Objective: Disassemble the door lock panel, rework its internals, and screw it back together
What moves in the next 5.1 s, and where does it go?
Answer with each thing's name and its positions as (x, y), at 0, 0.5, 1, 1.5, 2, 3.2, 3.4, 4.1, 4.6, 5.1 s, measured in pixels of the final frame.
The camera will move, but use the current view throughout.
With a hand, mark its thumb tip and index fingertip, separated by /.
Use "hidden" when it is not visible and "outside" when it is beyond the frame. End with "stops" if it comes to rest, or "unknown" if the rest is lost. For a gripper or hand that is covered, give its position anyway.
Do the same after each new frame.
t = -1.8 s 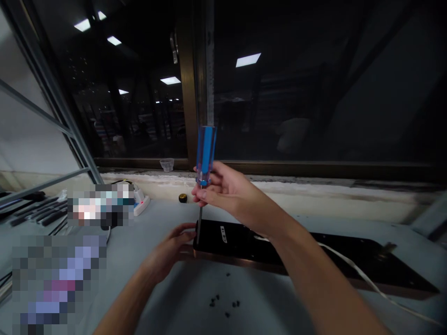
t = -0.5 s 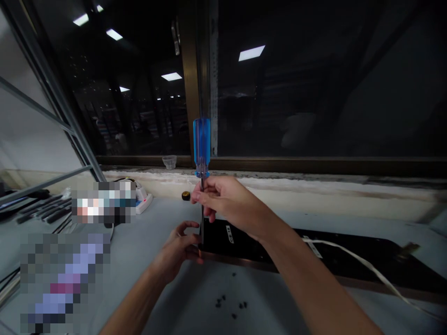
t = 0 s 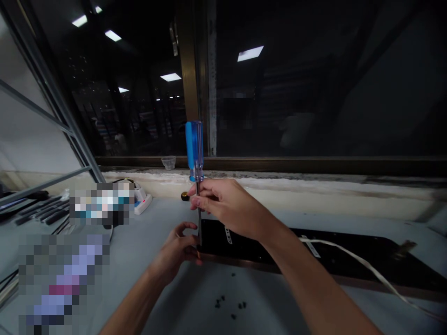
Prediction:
blue-handled screwdriver: (196, 177) (197, 176) (194, 179) (229, 150) (310, 182) outside outside outside outside (325, 176)
small black screw: hidden hidden hidden hidden hidden (286, 248) (283, 251) (282, 260) (279, 257) (269, 258)
left hand: (201, 241)/(195, 226) (201, 240)/(195, 226) (201, 239)/(197, 227) (203, 231)/(199, 230) (190, 271)/(195, 274) (287, 247)/(277, 246) (285, 252)/(275, 248) (281, 261)/(283, 254) (219, 224)/(214, 210) (221, 227)/(212, 213)
right hand: (192, 199)/(190, 204) (193, 199)/(193, 208) (187, 203)/(200, 210) (210, 177)/(209, 183) (278, 217)/(273, 223) outside outside (418, 287)/(398, 272) (375, 239)/(356, 232) (290, 196)/(296, 207)

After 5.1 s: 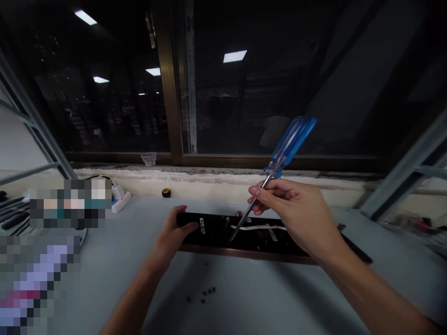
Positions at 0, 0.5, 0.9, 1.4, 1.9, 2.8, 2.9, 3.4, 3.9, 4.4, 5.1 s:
blue-handled screwdriver: (275, 170) (272, 173) (275, 172) (311, 161) (294, 168) (301, 171) (303, 169) (391, 128) outside outside (299, 165)
small black screw: (229, 244) (230, 243) (228, 240) (268, 247) (263, 242) (273, 243) (275, 242) (287, 229) (287, 161) (281, 169) (272, 235)
left hand: (195, 221)/(188, 209) (196, 220)/(190, 211) (196, 220)/(189, 211) (197, 219)/(191, 211) (197, 218)/(191, 212) (194, 216)/(190, 206) (199, 220)/(198, 210) (274, 228)/(278, 228) (280, 161)/(279, 163) (279, 169)/(281, 174) (254, 206)/(260, 208)
right hand: (248, 188)/(254, 198) (246, 193)/(251, 203) (249, 191)/(251, 200) (283, 184)/(285, 196) (273, 190)/(276, 200) (280, 194)/(279, 202) (283, 192)/(282, 201) (350, 158)/(340, 165) outside outside/(429, 119) (277, 185)/(280, 197)

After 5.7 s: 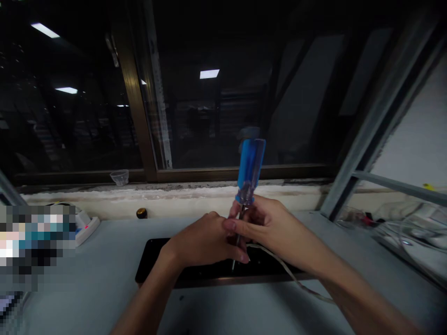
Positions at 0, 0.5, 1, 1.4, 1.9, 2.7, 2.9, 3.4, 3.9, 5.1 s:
blue-handled screwdriver: (244, 197) (234, 196) (302, 172) hidden hidden hidden hidden hidden (300, 177) (264, 192)
small black screw: hidden hidden hidden hidden hidden (246, 180) (232, 183) (240, 224) (250, 255) (253, 263)
left hand: (249, 258)/(249, 259) (241, 257)/(239, 263) (213, 260)/(222, 260) (170, 318)/(184, 312) (169, 303)/(180, 299) (240, 182)/(227, 180) (234, 186)/(220, 182) (237, 223)/(234, 223) (245, 258)/(257, 256) (230, 251)/(241, 261)
right hand: (224, 224)/(230, 220) (226, 227)/(238, 220) (264, 198)/(262, 203) (404, 172)/(370, 206) unknown

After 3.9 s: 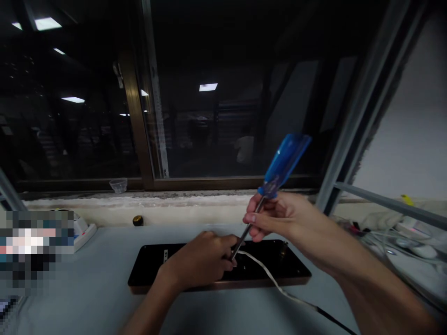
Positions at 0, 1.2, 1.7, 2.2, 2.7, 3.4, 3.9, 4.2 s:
blue-handled screwdriver: (268, 191) (244, 202) (237, 206) (231, 204) (227, 207) (232, 207) (264, 193) (326, 176)
left hand: (229, 263)/(241, 261) (217, 257)/(228, 267) (215, 255)/(226, 263) (235, 255)/(239, 257) (230, 260)/(239, 262) (165, 313)/(174, 312) outside (152, 334)/outside
right hand: (241, 219)/(248, 214) (230, 227)/(236, 227) (226, 232)/(229, 232) (222, 232)/(219, 223) (221, 229)/(221, 227) (216, 223)/(224, 238) (235, 195)/(235, 214) (282, 177)/(272, 200)

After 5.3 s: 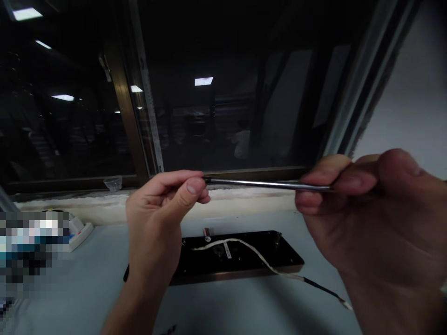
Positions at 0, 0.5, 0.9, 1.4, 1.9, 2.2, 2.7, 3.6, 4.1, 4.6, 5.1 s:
blue-handled screwdriver: (349, 190) (314, 214) (278, 198) (263, 191) (243, 198) (247, 191) (243, 197) (379, 186) hidden hidden (390, 187)
small black screw: (206, 181) (195, 182) (225, 194) (240, 254) hidden hidden hidden hidden hidden hidden hidden
small black screw: hidden hidden hidden hidden hidden hidden hidden hidden hidden (230, 213) (221, 195)
left hand: (197, 177)/(195, 175) (193, 173)/(196, 178) (222, 199)/(232, 198) (242, 258)/(238, 262) (249, 256)/(247, 254) (248, 245)/(248, 246) (251, 247)/(249, 249) (161, 327)/(172, 331) (170, 324)/(179, 331) (230, 216)/(222, 218) (218, 196)/(224, 191)

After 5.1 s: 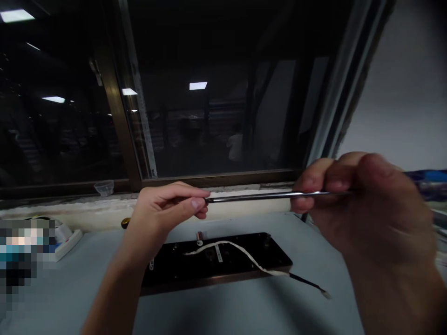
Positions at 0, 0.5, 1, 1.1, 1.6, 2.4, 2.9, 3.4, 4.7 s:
blue-handled screwdriver: (349, 192) (310, 201) (277, 156) (278, 157) (247, 179) (237, 192) (248, 188) (252, 188) (241, 188)
small black screw: (207, 200) (200, 204) (226, 226) (229, 227) (235, 238) (233, 240) (234, 239) stops
left hand: (204, 201)/(209, 196) (200, 206)/(205, 203) (225, 227)/(239, 213) (228, 228)/(241, 210) (214, 246)/(219, 238) (211, 249)/(216, 249) (211, 249)/(216, 249) (210, 248)/(215, 250) (211, 259)/(217, 247)
right hand: (374, 157)/(339, 191) (341, 183)/(293, 197) (251, 183)/(255, 179) (248, 183)/(253, 183) (233, 197)/(238, 198) (227, 210)/(233, 211) (233, 206)/(237, 205) (237, 201)/(241, 206) (231, 206)/(235, 208)

